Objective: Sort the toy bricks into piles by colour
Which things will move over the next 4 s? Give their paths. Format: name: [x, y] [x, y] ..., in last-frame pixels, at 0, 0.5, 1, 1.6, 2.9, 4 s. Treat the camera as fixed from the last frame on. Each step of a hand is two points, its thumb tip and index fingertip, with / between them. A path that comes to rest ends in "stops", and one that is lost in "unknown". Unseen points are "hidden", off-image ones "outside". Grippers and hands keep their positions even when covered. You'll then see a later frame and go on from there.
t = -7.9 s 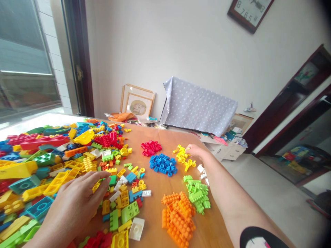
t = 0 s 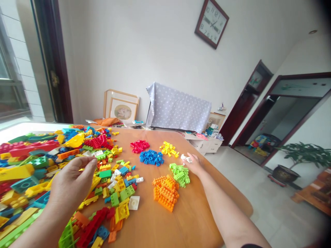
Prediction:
bunch of lime green bricks: [180, 174] [180, 174] [180, 174] [179, 175] [193, 183] [193, 183]
left hand: [98, 162]/[95, 163] [107, 167]/[104, 166] [108, 169]/[105, 166] [112, 169]/[108, 167] [105, 164]/[103, 166] [94, 163]/[95, 163]
right hand: [184, 160]/[188, 154] [182, 158]/[184, 155] [187, 152]/[188, 149] [174, 172]/[171, 169] [173, 171]/[168, 170] [110, 189]/[106, 175]

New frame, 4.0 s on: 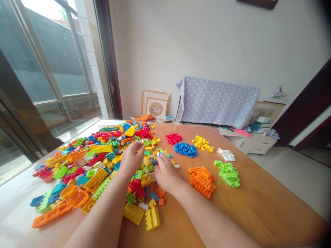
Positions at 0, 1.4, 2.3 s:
left hand: [145, 146]/[145, 147] [142, 143]/[142, 141] [125, 137]/[123, 135]
right hand: [156, 167]/[152, 157] [160, 193]/[161, 185] [143, 212]/[144, 207]

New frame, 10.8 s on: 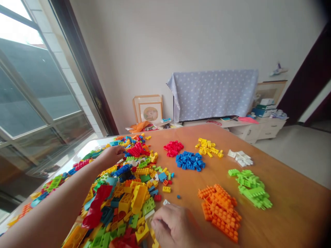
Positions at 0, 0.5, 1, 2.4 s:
square blue brick: [126, 154] [171, 154] [178, 157] [209, 171]
left hand: [125, 155]/[125, 154] [171, 156]/[171, 154] [177, 159]/[178, 156] [177, 165]/[180, 161]
right hand: [157, 223]/[157, 229] [161, 216]/[161, 222] [159, 220]/[160, 224] [158, 221]/[158, 224]

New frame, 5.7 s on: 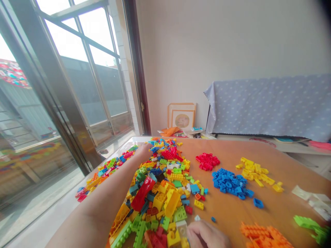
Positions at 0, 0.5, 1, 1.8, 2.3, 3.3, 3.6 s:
stuck-together blue bricks: hidden [155, 150] [165, 160] [207, 217] [200, 207] [202, 207] [203, 207]
left hand: [153, 152]/[154, 149] [157, 148]/[156, 148] [166, 157]/[166, 156] [213, 218]/[210, 201] [196, 203]/[199, 196] [197, 203]/[195, 193] [202, 208]/[199, 195]

